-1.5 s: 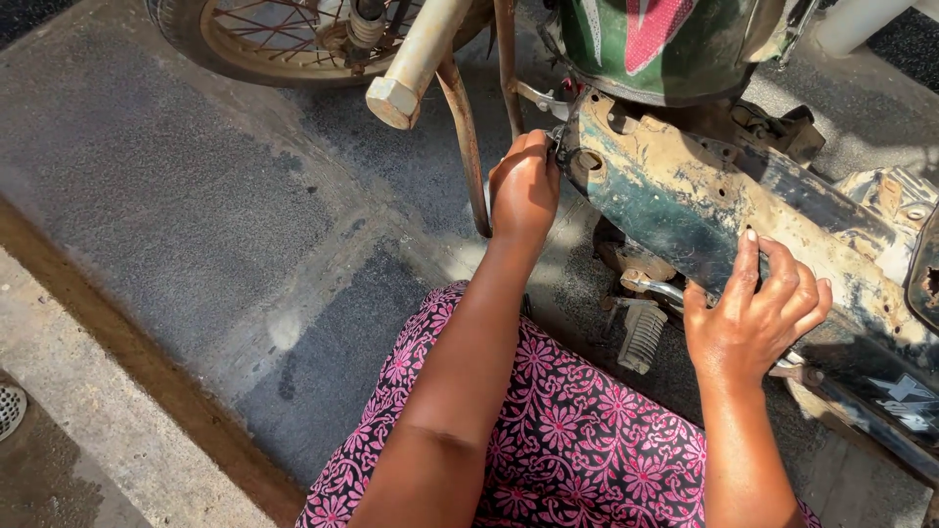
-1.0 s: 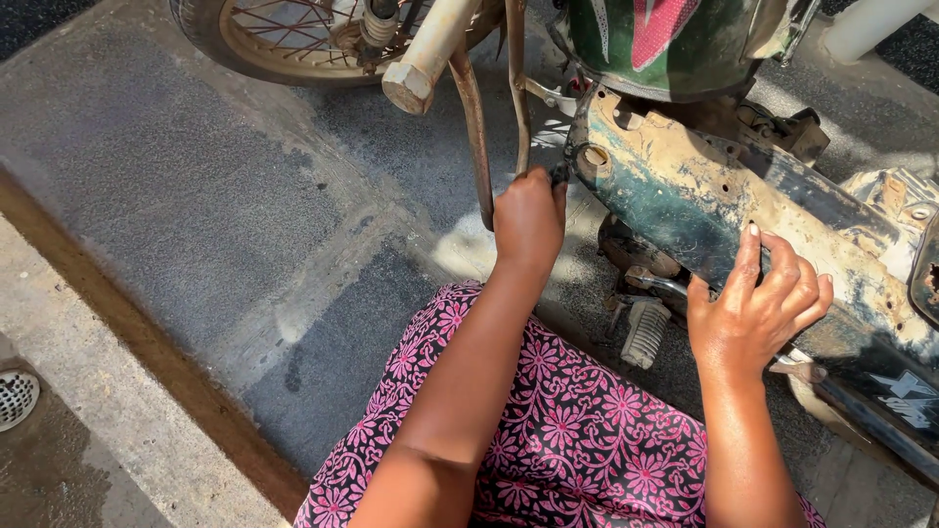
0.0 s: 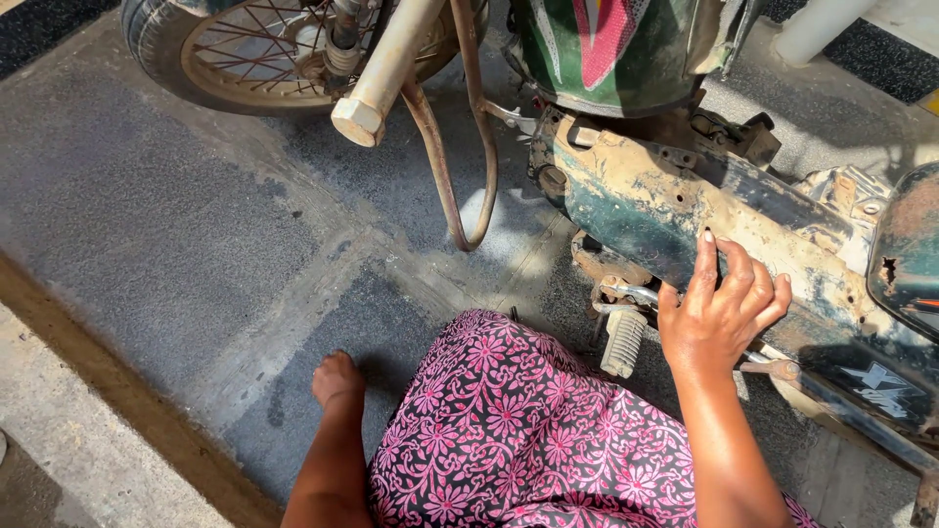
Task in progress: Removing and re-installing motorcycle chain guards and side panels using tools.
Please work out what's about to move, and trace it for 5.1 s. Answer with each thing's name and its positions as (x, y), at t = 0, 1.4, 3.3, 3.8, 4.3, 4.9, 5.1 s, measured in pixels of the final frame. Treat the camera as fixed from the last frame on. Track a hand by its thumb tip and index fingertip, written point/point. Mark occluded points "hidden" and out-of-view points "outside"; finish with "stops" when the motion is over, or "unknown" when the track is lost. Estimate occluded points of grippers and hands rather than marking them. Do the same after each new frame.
worn green side panel with XL Super logo: (712, 235) (720, 244) (783, 254) (776, 251) (777, 246) (735, 225) (742, 224)
left hand: (343, 361)/(338, 360) (653, 194)/(575, 217) (660, 174)/(631, 161) (679, 173)/(617, 168) (668, 175)/(615, 174) (651, 178)/(614, 169) (644, 175)/(609, 173)
right hand: (671, 285)/(706, 245) outside unknown

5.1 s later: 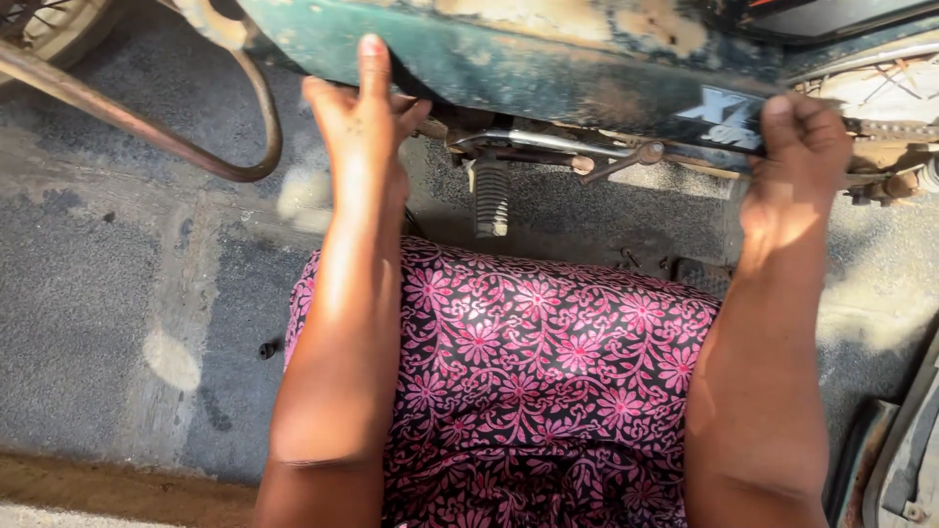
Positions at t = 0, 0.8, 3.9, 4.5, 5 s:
worn green side panel with XL Super logo: (528, 51) (495, 54) (433, 52) (549, 28) (489, 56)
left hand: (371, 44)/(348, 59) (373, 50)/(346, 64) (386, 42)/(317, 92) (392, 27)/(297, 75) (372, 38)/(298, 66)

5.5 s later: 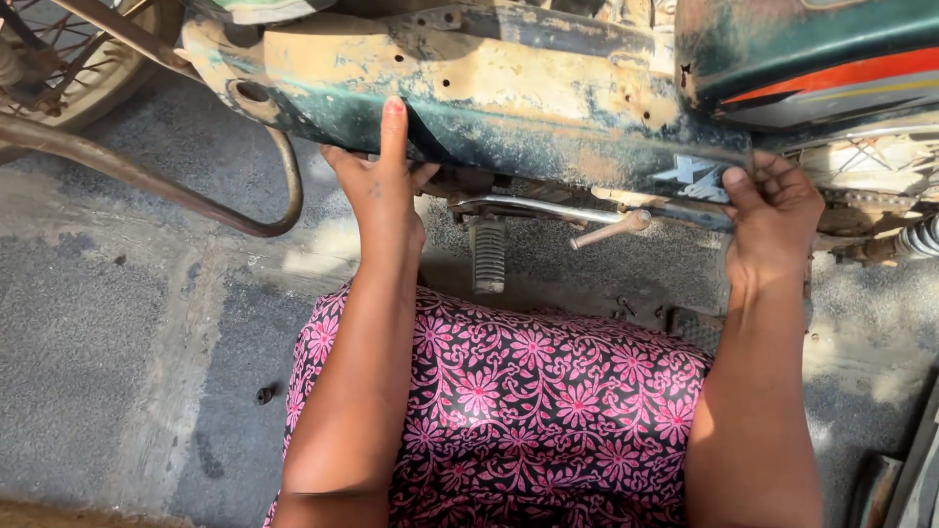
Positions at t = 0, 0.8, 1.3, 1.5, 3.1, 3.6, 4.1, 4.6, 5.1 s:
worn green side panel with XL Super logo: (491, 110) (492, 116) (516, 106) (517, 101) (611, 109) (662, 130) (553, 88) (509, 93) (493, 95)
left hand: (395, 107)/(326, 126) (368, 104)/(323, 121) (353, 103)/(328, 104) (360, 107)/(333, 101) unknown
right hand: (730, 173)/(749, 159) (700, 152)/(717, 139) (727, 192)/(736, 174) (716, 190)/(728, 174) (707, 164)/(730, 147) (720, 169)/(737, 153) (713, 167)/(737, 151) (704, 174)/(722, 156) (699, 171)/(711, 160)

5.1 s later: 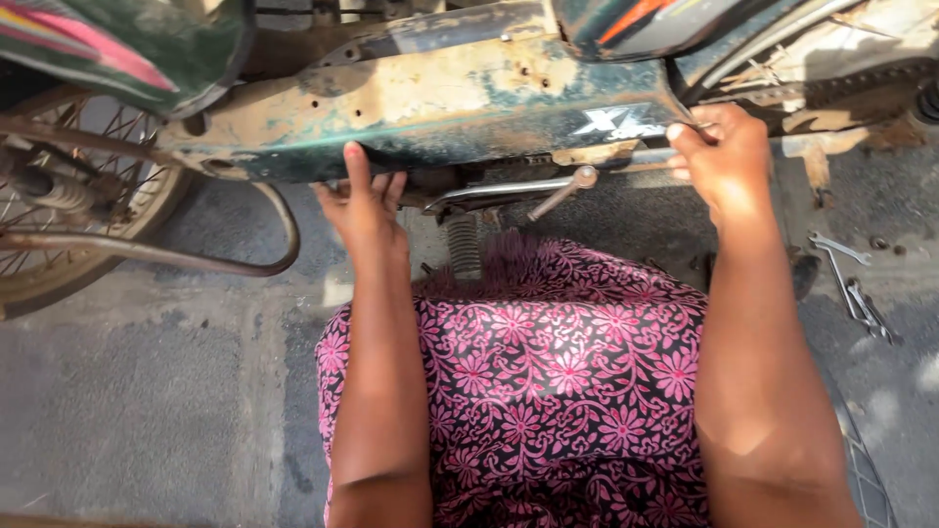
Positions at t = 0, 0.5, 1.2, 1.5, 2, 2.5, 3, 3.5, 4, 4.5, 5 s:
worn green side panel with XL Super logo: (433, 114) (449, 108) (452, 105) (448, 102) (459, 111) (452, 112) (479, 107) (486, 85) (486, 88) (477, 87) (448, 115)
left hand: (353, 149)/(319, 165) (364, 146)/(320, 174) (365, 141)/(313, 182) (351, 145)/(299, 185) (355, 143)/(307, 176) (349, 147)/(305, 183) (351, 139)/(298, 184) (334, 128)/(297, 164) (335, 127)/(297, 163) (311, 128)/(277, 164) (332, 144)/(282, 182)
right hand: (672, 132)/(686, 116) (683, 136)/(700, 115) (693, 133)/(718, 108) (711, 131)/(742, 105) (695, 138)/(729, 107) (695, 146)/(736, 112) (705, 130)/(741, 100) (749, 108)/(776, 82) (737, 114)/(758, 99) (744, 112)/(770, 96) (697, 141)/(725, 128)

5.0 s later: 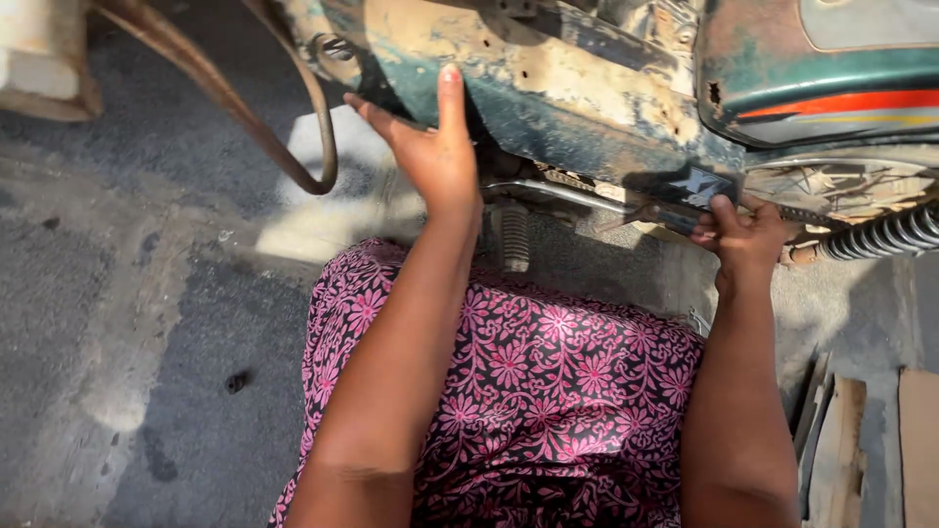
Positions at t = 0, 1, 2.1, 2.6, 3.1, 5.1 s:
worn green side panel with XL Super logo: (543, 95) (553, 94) hidden hidden (525, 74) (518, 87)
long dark green side panel with rusty inside: hidden outside outside outside (818, 487) hidden
left hand: (452, 74)/(351, 91) (439, 90)/(362, 106) unknown
right hand: (717, 197)/(733, 194) (711, 180)/(731, 172) (753, 463)/(748, 462) outside (691, 510)/(736, 526) unknown

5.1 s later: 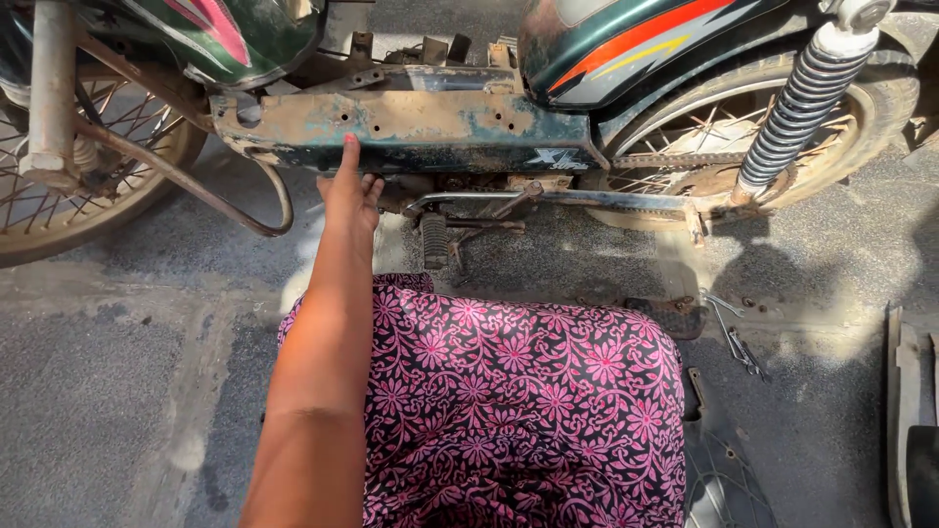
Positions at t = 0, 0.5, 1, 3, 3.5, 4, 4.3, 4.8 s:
worn green side panel with XL Super logo: (411, 135) (436, 115) (448, 133) hidden hidden hidden hidden hidden
left hand: (353, 137)/(330, 163) (396, 121)/(354, 153) (563, 85)/(509, 33) outside outside outside outside outside

